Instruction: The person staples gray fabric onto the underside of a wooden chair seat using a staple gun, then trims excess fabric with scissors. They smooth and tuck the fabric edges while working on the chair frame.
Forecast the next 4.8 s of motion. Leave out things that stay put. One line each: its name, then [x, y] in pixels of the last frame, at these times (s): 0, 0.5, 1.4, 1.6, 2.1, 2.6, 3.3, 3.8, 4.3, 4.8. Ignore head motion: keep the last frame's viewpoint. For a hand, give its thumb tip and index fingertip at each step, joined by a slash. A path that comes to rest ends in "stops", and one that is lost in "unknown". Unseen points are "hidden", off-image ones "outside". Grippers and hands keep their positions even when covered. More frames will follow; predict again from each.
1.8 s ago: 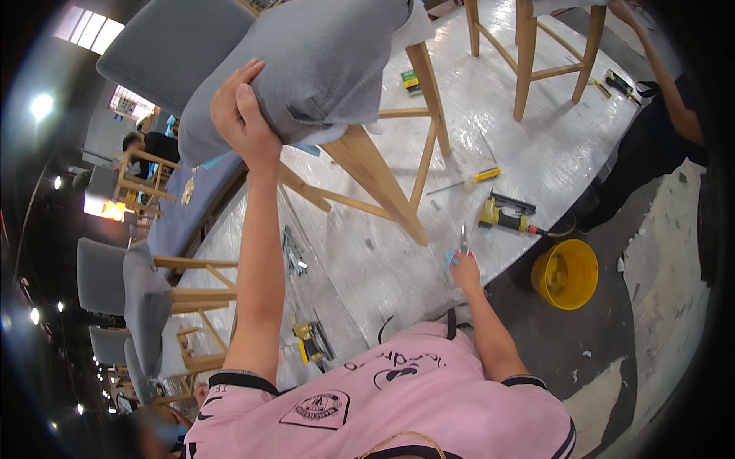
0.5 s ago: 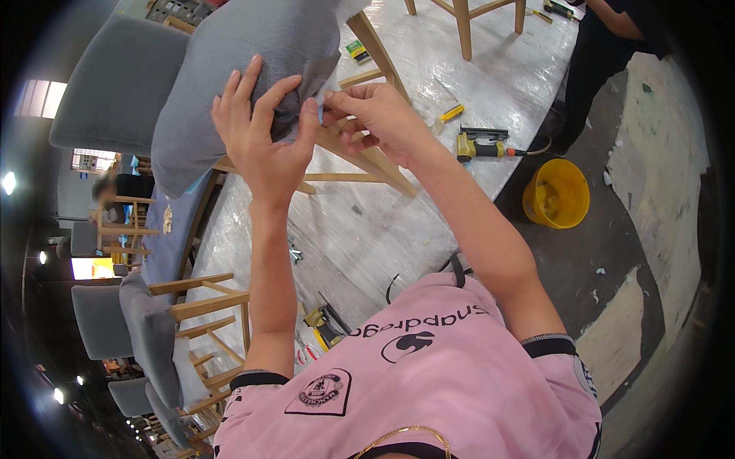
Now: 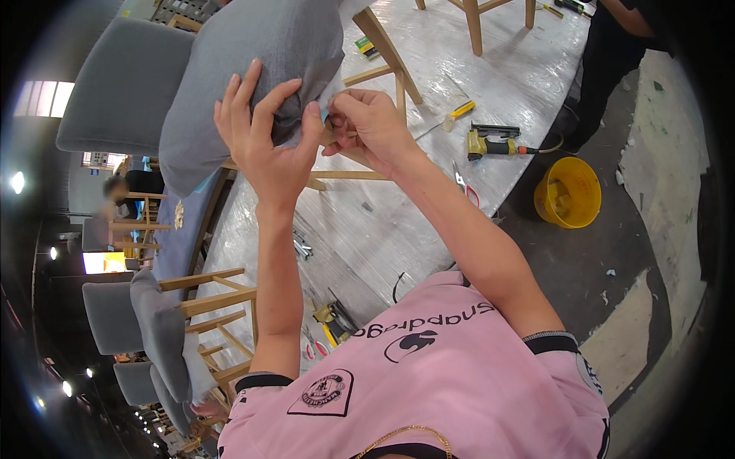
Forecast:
wooden chair with gray upholstery: [264, 92] [266, 81] [269, 104] [265, 109] [252, 130] [244, 161] [269, 116] [276, 80] [250, 109] [239, 130]
small blue foam scrap: [451, 194] [451, 194] [451, 194] [451, 194] [451, 194] [451, 198] [557, 174] hidden hidden hidden
left hand: [312, 108]/[299, 86] [319, 104]/[303, 83] [268, 165]/[240, 166] [258, 164]/[237, 162] [258, 173]/[221, 154] [257, 172]/[222, 162] [243, 167]/[207, 168] [240, 164]/[211, 169] [207, 214]/[186, 219] [221, 255]/[205, 265]
right hand: [331, 102]/[330, 115] [336, 96]/[332, 108] [457, 205]/[461, 192] [464, 208]/[467, 193] [467, 198]/[471, 187] [464, 216]/[457, 205] [561, 183]/[561, 173] [484, 200]/[483, 191] [466, 192]/[467, 189] [477, 196]/[480, 183]

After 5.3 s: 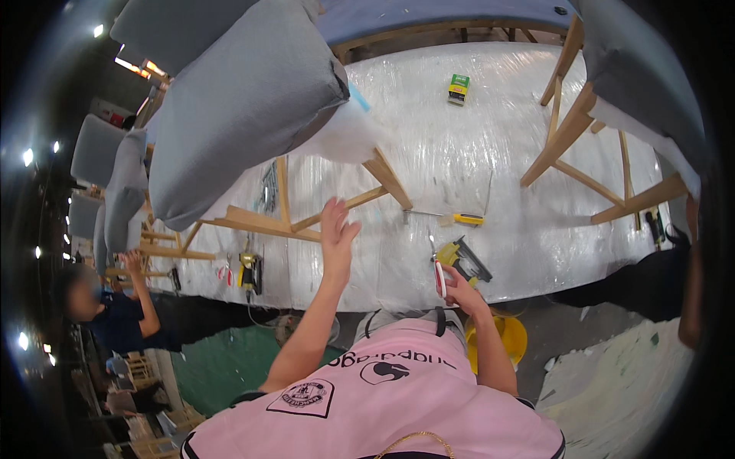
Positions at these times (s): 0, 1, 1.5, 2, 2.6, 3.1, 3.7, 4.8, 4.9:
wooden chair with gray upholstery: [253, 120] [272, 141] [245, 175] [251, 201] stops
scissors with red and white handles: [438, 266] [456, 224] [423, 240] [354, 235] [318, 241] [322, 240] [334, 233] [294, 186] [288, 194]
blue foam piece with white batting: hidden [268, 249] [268, 249] [268, 249] [262, 247] [263, 248] [264, 250] [251, 240] [246, 242]
left hand: [350, 220]/[329, 198] [363, 210]/[353, 188] [311, 244]/[293, 222] [301, 254]/[292, 245] [272, 245]/[280, 256] [274, 245]/[281, 254] [272, 248]/[291, 248] [246, 254]/[258, 243] [234, 259]/[240, 248]
right hand: [438, 289]/[438, 269] [451, 242]/[445, 222] [416, 255]/[407, 235] [357, 259]/[335, 224] [316, 265]/[293, 226] [317, 263]/[295, 227] [335, 254]/[320, 231] [326, 191]/[319, 173] [323, 190]/[317, 173]

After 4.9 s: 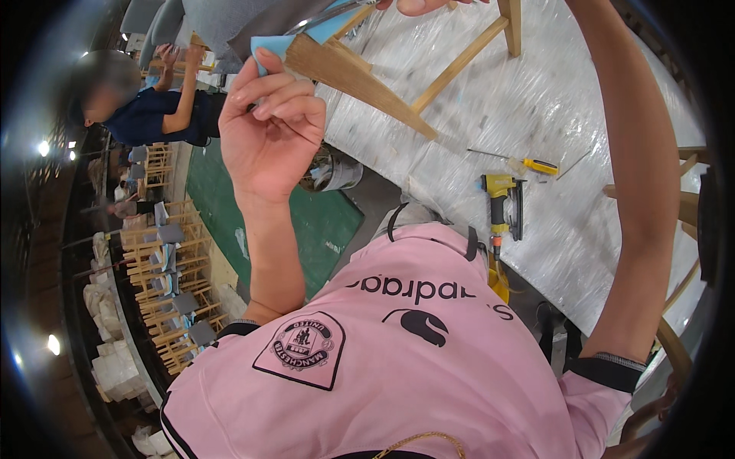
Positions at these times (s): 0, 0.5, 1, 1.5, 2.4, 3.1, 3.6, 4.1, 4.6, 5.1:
wooden chair with gray upholstery: [304, 11] [304, 11] [304, 11] [304, 11] outside [261, 34] [235, 72] stops
scissors with red and white handles: [350, 8] outside outside [385, 2] [526, 284] [528, 218] [407, 88] [388, 82] [383, 110] [379, 109]
blue foam piece with white batting: [270, 48] [295, 62] [305, 64] [318, 68] [532, 271] hidden hidden hidden hidden hidden
white batting piece: hidden hidden hidden hidden [290, 71] [292, 61] [296, 62] [282, 65] [273, 66] [277, 73]
left hand: [248, 65]/[257, 53] [311, 58]/[328, 48] [327, 57]/[342, 52] [340, 63]/[355, 59] [377, 109]/[407, 87] [290, 65]/[322, 58] [319, 62]/[344, 63] [315, 66]/[345, 65] [304, 66]/[327, 67] [305, 67]/[340, 64]
right hand: [401, 22]/[409, 9] [420, 28]/outside [409, 23]/outside [406, 38]/[390, 9] [529, 271]/[545, 270] [508, 222]/[530, 206] [362, 137]/[433, 86] [345, 126]/[411, 78] [335, 151]/[418, 113] [332, 143]/[425, 111]

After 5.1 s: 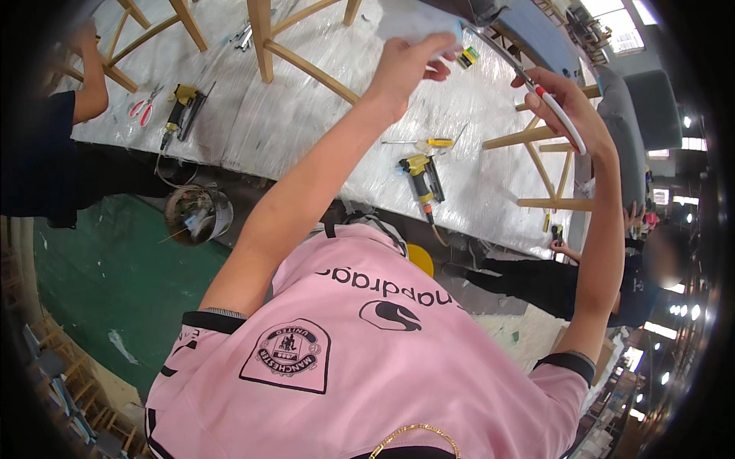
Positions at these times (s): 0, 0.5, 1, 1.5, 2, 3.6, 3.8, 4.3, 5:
scissors with red and white handles: [535, 87] [523, 73] [521, 74] [521, 74] [517, 69] [518, 107] [488, 142] [452, 30] [479, 27]
white batting piece: [419, 28] [425, 28] [430, 40] stops
left hand: [450, 37]/[455, 46] [464, 46]/[466, 57] [411, 1]/outside outside outside outside outside outside outside
right hand: [520, 98]/[520, 91] [504, 84]/[509, 76] [500, 84]/[508, 76] [499, 79]/[507, 76] [494, 72]/[509, 74] [496, 109]/[503, 92] [468, 142]/[470, 127] [436, 9]/[450, 12] [469, 8]/[460, 14]

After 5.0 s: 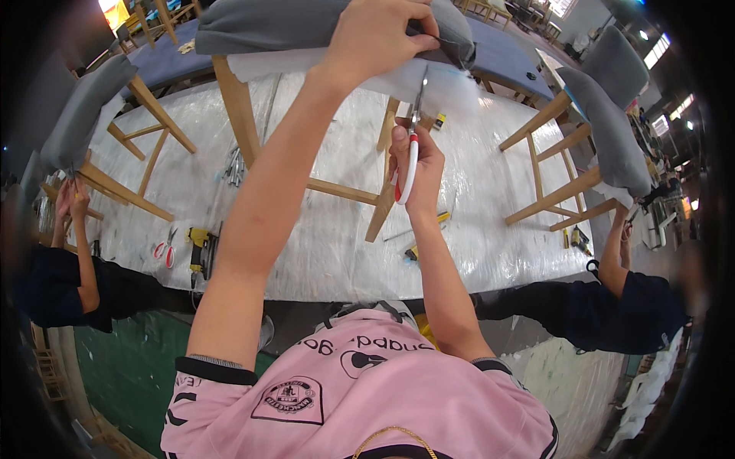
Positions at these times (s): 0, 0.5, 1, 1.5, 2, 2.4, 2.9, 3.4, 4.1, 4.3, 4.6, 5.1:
scissors with red and white handles: [412, 138] [467, 197] [448, 222] [452, 183] [412, 221] [482, 315] [458, 362] [494, 280] [515, 104] [517, 103] [522, 101] [528, 94]
white batting piece: [442, 94] [442, 94] [419, 229] [419, 216] [392, 249] [463, 325] hidden hidden hidden hidden hidden hidden
left hand: [431, 41]/[427, 31] [422, 75]/[416, 63] [400, 148]/[394, 140] [402, 151]/[400, 143] [399, 150]/[399, 142] [403, 104]/[401, 94] [430, 16]/[423, 9] [428, 15]/[424, 8] [429, 36]/[426, 26] [430, 36]/[428, 26] [430, 33]/[427, 23] [434, 28]/[429, 20]
right hand: [394, 128]/[393, 127] [441, 187]/[461, 172] [423, 218]/[440, 201] [420, 178]/[455, 160] [394, 226]/[413, 207] [476, 314]/[484, 314] [470, 347]/[474, 353] [488, 279]/[491, 278] [502, 120]/[505, 90] [503, 119]/[508, 92] [509, 116]/[512, 88] [515, 111]/[517, 85]

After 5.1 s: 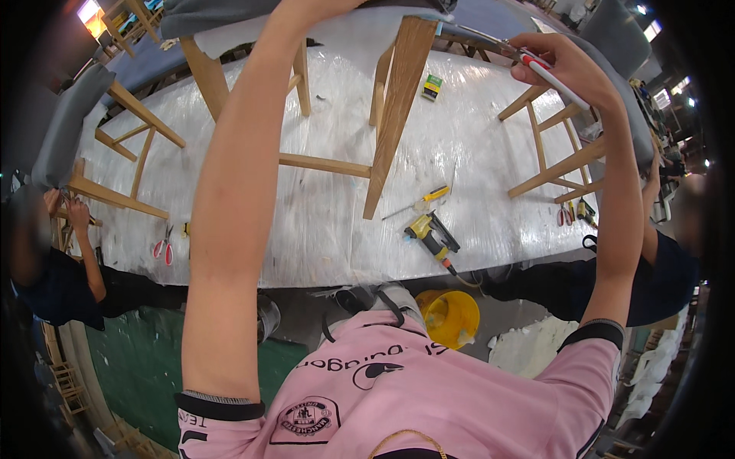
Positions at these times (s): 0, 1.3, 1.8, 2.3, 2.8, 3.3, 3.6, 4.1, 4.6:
wooden chair with gray upholstery: [304, 14] [304, 14] [304, 14] [304, 14] [304, 14] [304, 14] [295, 22] [335, 23] [309, 67]
scissors with red and white handles: [523, 55] [520, 50] [516, 48] [508, 44] [495, 38] [490, 37] [507, 79] [464, 235] [472, 233]
left hand: outside outside outside outside outside outside outside [356, 32]/[354, 20] [342, 136]/[337, 130]
right hand: [509, 73]/[510, 47] [510, 72]/[512, 50] [506, 67]/[508, 48] [494, 64]/[501, 53] [482, 62]/[490, 42] [478, 55]/[486, 42] [493, 94]/[493, 84] [456, 235]/[467, 228] [438, 218]/[440, 212]

